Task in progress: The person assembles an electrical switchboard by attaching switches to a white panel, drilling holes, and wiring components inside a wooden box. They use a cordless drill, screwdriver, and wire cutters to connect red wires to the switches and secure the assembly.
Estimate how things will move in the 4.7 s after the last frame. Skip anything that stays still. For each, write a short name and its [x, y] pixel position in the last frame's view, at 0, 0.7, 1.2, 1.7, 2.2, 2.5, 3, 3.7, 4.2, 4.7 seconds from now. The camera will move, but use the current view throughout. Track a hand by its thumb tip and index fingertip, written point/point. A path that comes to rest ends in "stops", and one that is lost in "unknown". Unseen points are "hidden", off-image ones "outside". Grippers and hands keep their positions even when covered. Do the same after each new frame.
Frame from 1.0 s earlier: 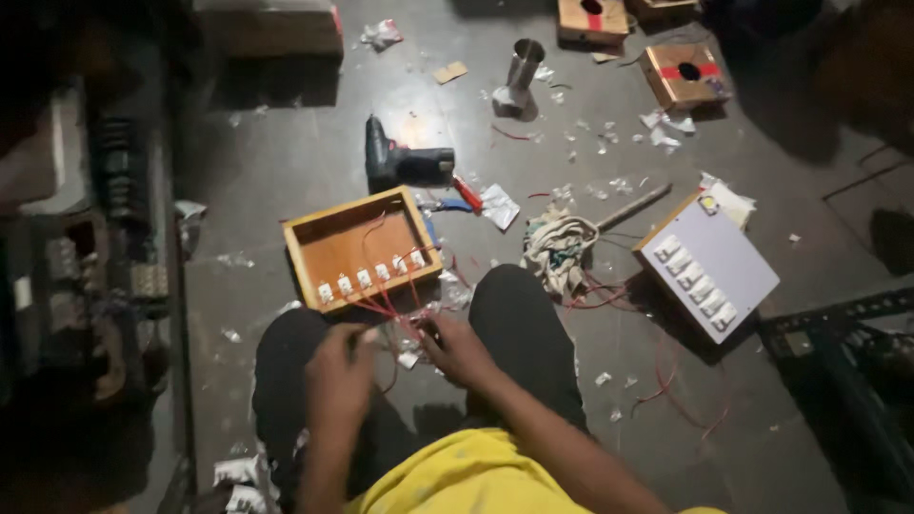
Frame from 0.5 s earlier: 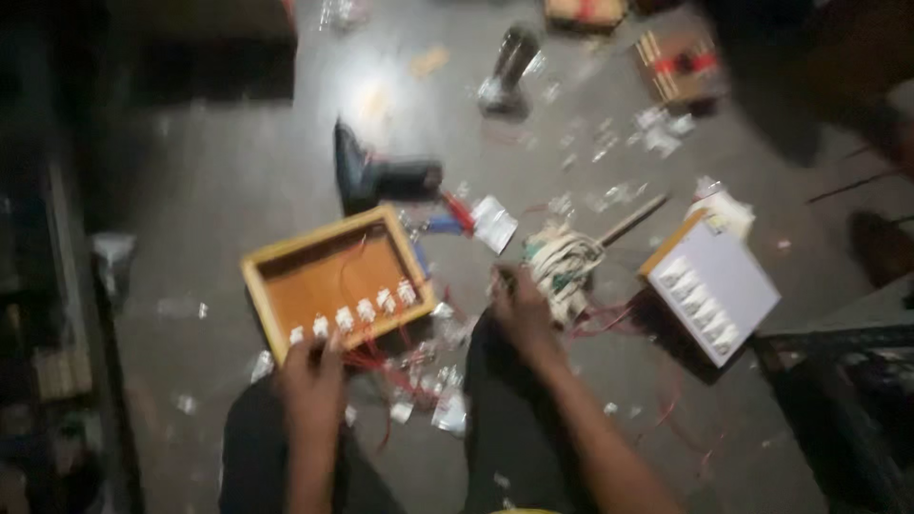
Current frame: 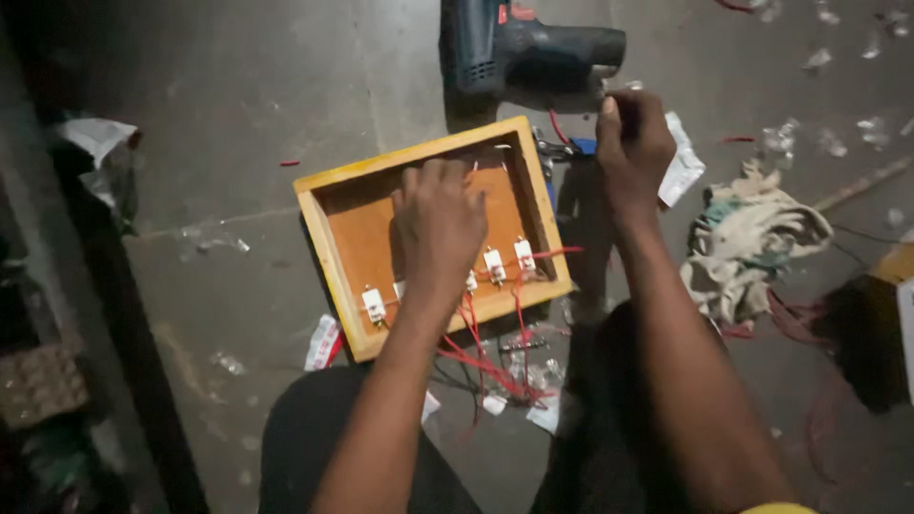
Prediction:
blue-handled wire cutters: [560, 154] [628, 112] [552, 170] [516, 155] [519, 154] [516, 151] [519, 150] [565, 146] [582, 121] [577, 134]
roll of black electrical tape: hidden hidden hidden hidden hidden hidden [681, 98] [681, 98] [681, 98] [706, 90]
left hand: [481, 184]/[467, 169] [484, 156]/[489, 146] [482, 149]/[484, 145] [484, 148]/[479, 144] [485, 151]/[480, 146] [485, 151]/[480, 144] [485, 151]/[480, 146] [496, 152]/[484, 149] [493, 153]/[484, 140] [523, 187]/[530, 166]
right hand: [615, 102]/[621, 99] [621, 140]/[642, 103] [550, 203]/[561, 155] [531, 202]/[531, 145] [540, 184]/[539, 148] [549, 184]/[526, 142] [527, 183]/[527, 154] [552, 161]/[574, 124] [568, 126]/[602, 89] [689, 105]/[701, 102]

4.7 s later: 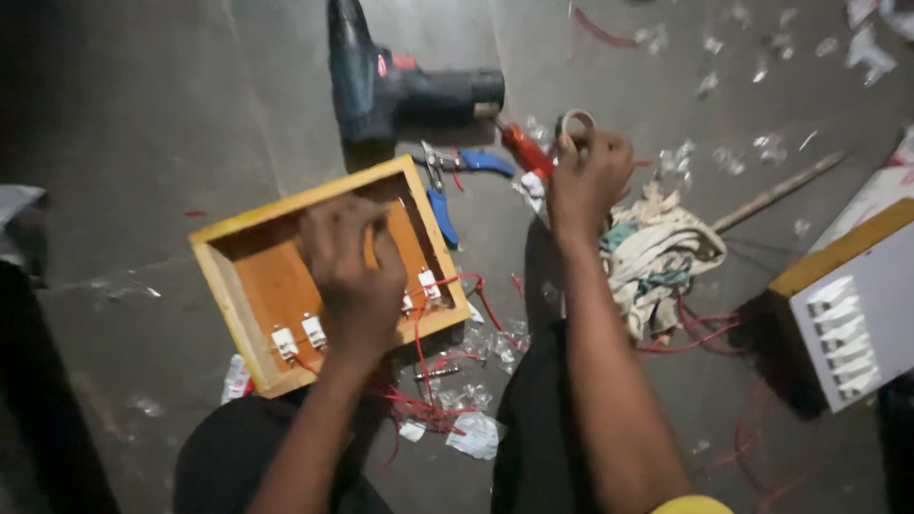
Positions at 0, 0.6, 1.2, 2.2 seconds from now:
roll of black electrical tape: [576, 130] outside hidden outside
left hand: [381, 236]/[380, 217] outside unknown
right hand: [563, 144]/[575, 141] outside unknown

